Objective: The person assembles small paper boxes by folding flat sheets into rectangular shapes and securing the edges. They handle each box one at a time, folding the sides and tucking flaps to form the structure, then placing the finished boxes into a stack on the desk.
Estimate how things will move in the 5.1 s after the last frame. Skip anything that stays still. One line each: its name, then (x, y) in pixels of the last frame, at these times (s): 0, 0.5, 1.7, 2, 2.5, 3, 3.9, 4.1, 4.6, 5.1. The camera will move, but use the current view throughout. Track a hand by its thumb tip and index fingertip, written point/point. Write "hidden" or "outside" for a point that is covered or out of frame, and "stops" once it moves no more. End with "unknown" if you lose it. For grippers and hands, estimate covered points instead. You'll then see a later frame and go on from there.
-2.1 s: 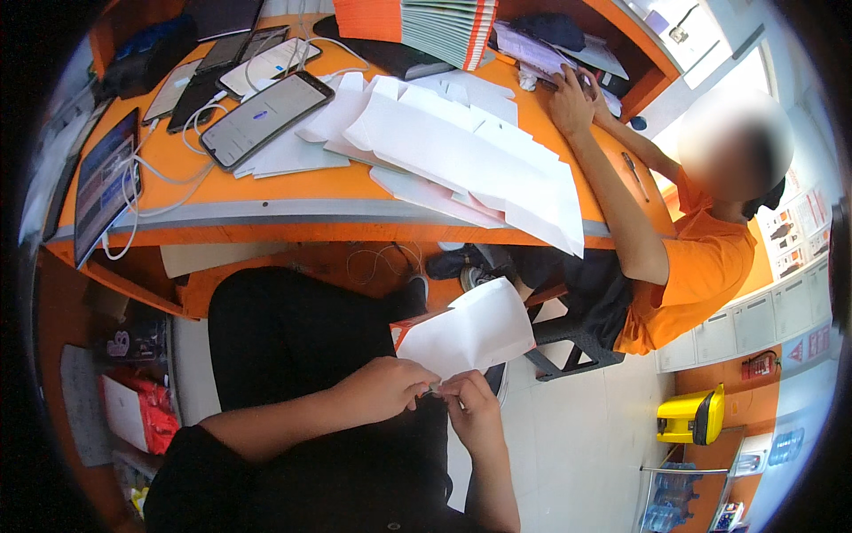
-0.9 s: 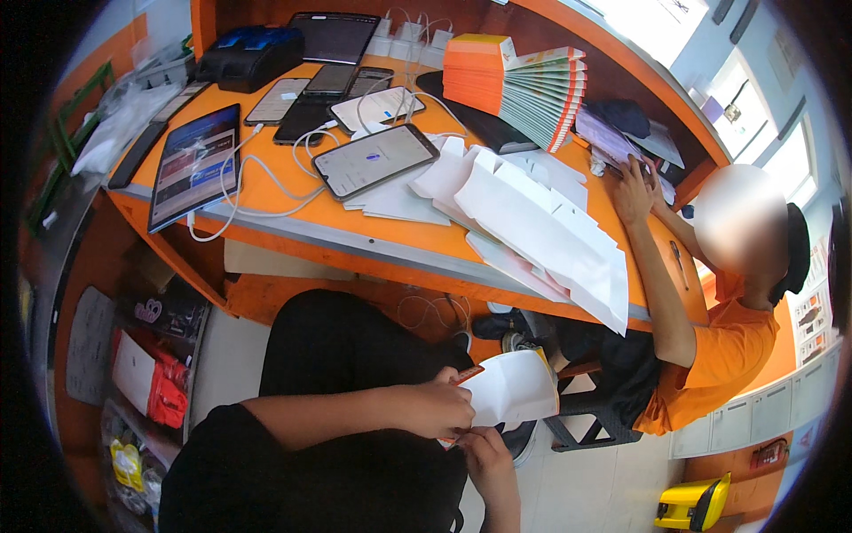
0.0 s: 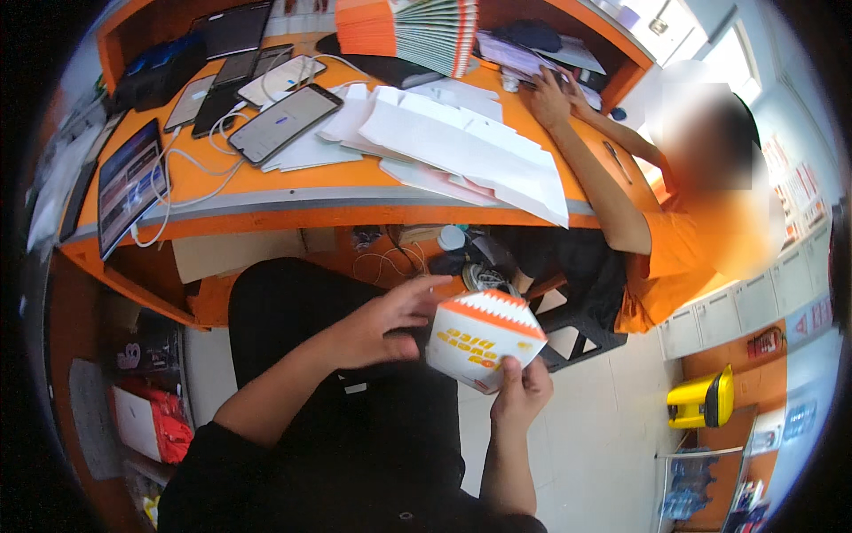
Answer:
printed paper food box: (483, 340) (474, 337) (459, 360) (449, 372) (477, 353) outside outside outside outside (389, 8)
left hand: (432, 338)/(444, 279) (438, 341)/(442, 302) (447, 338)/(448, 284) (447, 356)/(456, 298) (434, 383)/(455, 314) (357, 79)/outside (360, 3)/outside outside outside (383, 1)/outside
right hand: (503, 359)/(501, 352) (470, 373)/(486, 335) (529, 360)/(496, 335) (471, 366)/(473, 371) (510, 357)/(484, 334) (474, 330)/(447, 318) (455, 321)/(429, 310) stops

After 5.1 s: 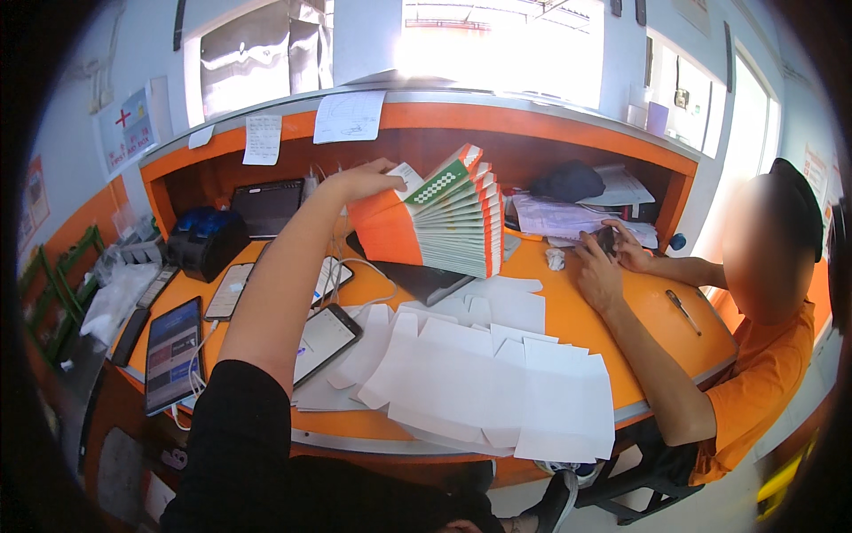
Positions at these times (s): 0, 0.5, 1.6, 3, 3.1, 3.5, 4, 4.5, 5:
printed paper box blank: (490, 382) (490, 382) (490, 382) (536, 532) outside (507, 473) (382, 526) (370, 481) (358, 494)
left hand: (404, 189)/(400, 168) (422, 218)/(427, 179) (452, 264)/(475, 215) outside outside/(472, 532) outside outside outside outside/(429, 519)
right hand: outside/(451, 526) outside/(454, 527) outside/(455, 524) outside unknown

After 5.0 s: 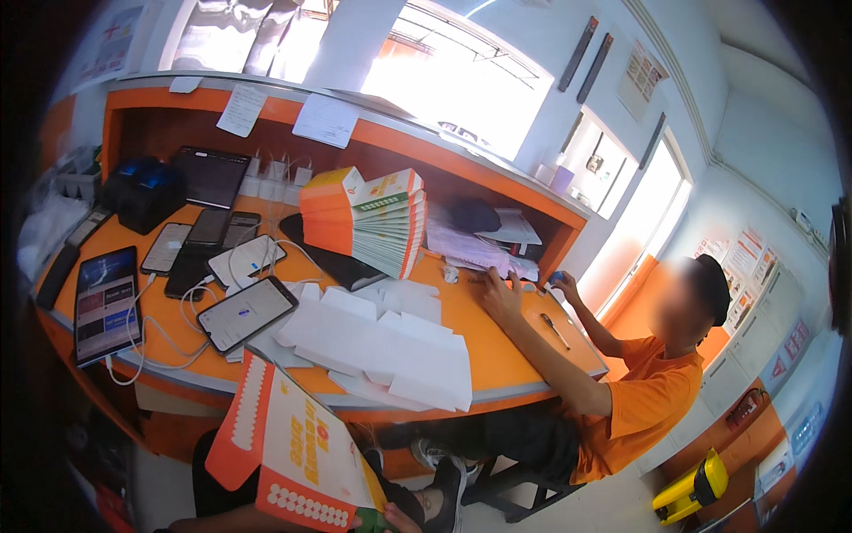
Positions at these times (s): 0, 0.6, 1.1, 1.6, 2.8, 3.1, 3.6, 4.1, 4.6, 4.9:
printed paper box blank: (304, 450) (288, 453) (269, 410) (316, 428) (272, 473) (281, 490) (291, 489) (295, 520) (277, 510) (293, 502)
left hand: (361, 495)/(369, 472) (353, 488)/(362, 458) (354, 492)/(367, 455) (362, 503)/(367, 456) (356, 505)/(353, 469) (356, 508)/(354, 472) (358, 513)/(356, 477) (359, 517)/(357, 480) (362, 524)/(361, 487) (363, 531)/(370, 497)
right hand: outside/(377, 528) (392, 528)/(389, 513) (399, 512)/(410, 502) (386, 517)/(389, 509) (395, 523)/(422, 515) (393, 528)/(420, 519) (380, 532)/outside outside (361, 530)/(399, 489) (359, 514)/(372, 473)

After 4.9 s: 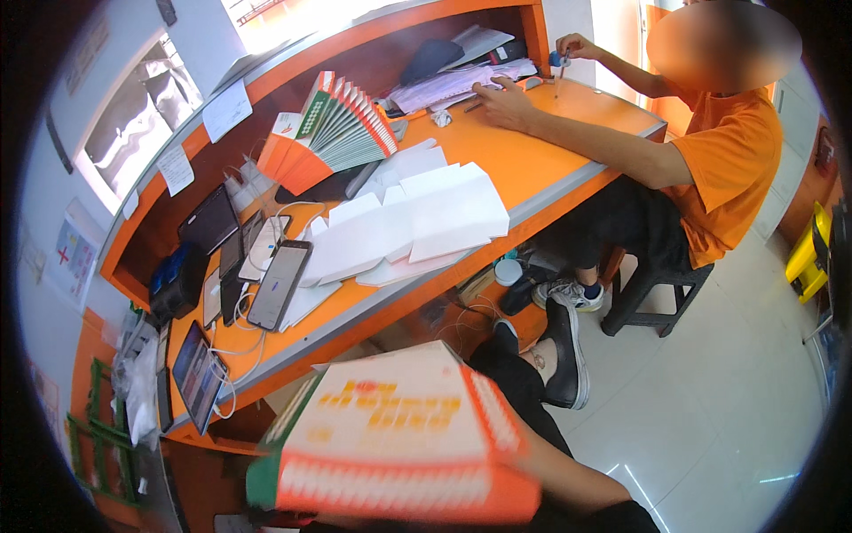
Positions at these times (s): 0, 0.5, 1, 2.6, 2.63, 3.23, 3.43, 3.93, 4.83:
printed paper box blank: (393, 429) (439, 314) (476, 287) (399, 406) (401, 408) (374, 401) (394, 399) (346, 347) (368, 357)
left hand: (465, 427)/(455, 386) (460, 416)/(465, 378) (443, 392)/(443, 384) (472, 403)/(468, 384) (475, 402)/(471, 382) (437, 420)/(414, 380) (429, 430)/(412, 367) (425, 397)/(387, 345) (464, 415)/(442, 369)
right hand: (434, 413)/(434, 361) (472, 376)/(467, 355) (472, 359)/(470, 338) (489, 398)/(498, 368) (493, 398)/(497, 372) (471, 434)/(476, 416) (472, 414)/(482, 368) (439, 427)/(426, 376) (458, 399)/(457, 354)

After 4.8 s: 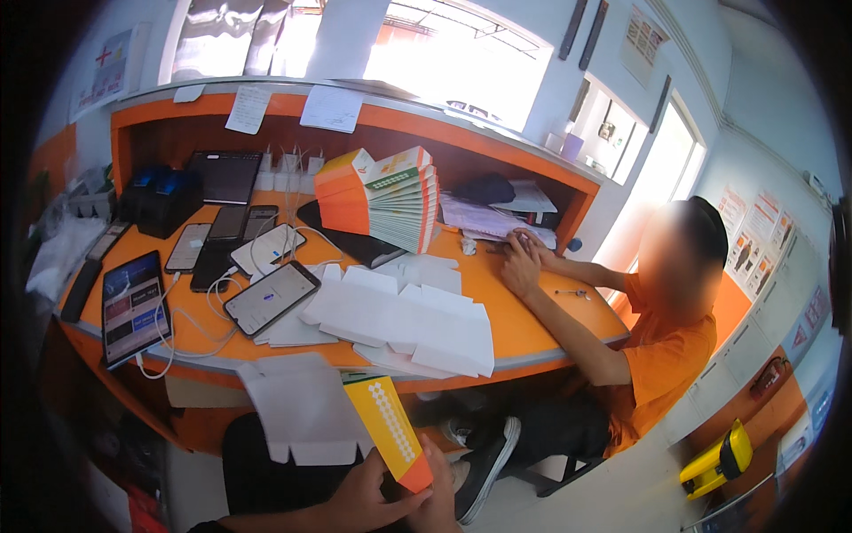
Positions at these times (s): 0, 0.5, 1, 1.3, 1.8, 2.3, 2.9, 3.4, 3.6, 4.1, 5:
printed paper box blank: (346, 416) (355, 426) (367, 415) (365, 426) (400, 431) (397, 476) (347, 473) (361, 488) (378, 495) (386, 471) (402, 465)
left hand: (430, 495)/(418, 455) (411, 485)/(395, 431) (413, 471)/(396, 415) (409, 482)/(390, 421) (400, 494)/(386, 463) (356, 461)/(379, 441) (300, 440)/(326, 415) (332, 466)/(360, 461) (343, 476)/(367, 481) (360, 473)/(373, 421) (415, 484)/(405, 432)
right hand: (406, 481)/(419, 446) (416, 472)/(416, 447) (429, 467)/(423, 436) (427, 474)/(419, 447) (461, 461)/(460, 450) (651, 501)/(665, 438) (372, 488)/(383, 420) (378, 460)/(366, 449) (388, 457)/(380, 451) (417, 466)/(408, 449) (451, 461)/(444, 449)

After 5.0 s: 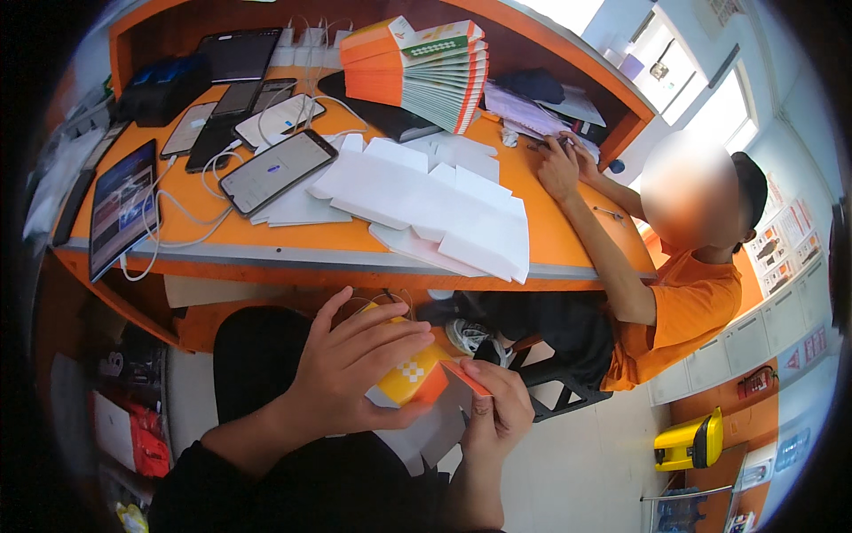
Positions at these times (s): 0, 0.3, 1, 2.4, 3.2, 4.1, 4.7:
printed paper box blank: (415, 382) (416, 385) (347, 394) (419, 367) (397, 358) (401, 360) (409, 360)
left hand: (426, 407)/(425, 341) (421, 390)/(428, 332) (258, 283)/(267, 269) (376, 379)/(383, 337) (433, 392)/(432, 341) (427, 389)/(431, 370) (417, 379)/(414, 366)
right hand: (474, 384)/(468, 367) (463, 385)/(460, 367) (739, 255)/(747, 246) (453, 376)/(462, 329) (450, 384)/(459, 365) (434, 385)/(451, 381) (426, 394)/(449, 384)

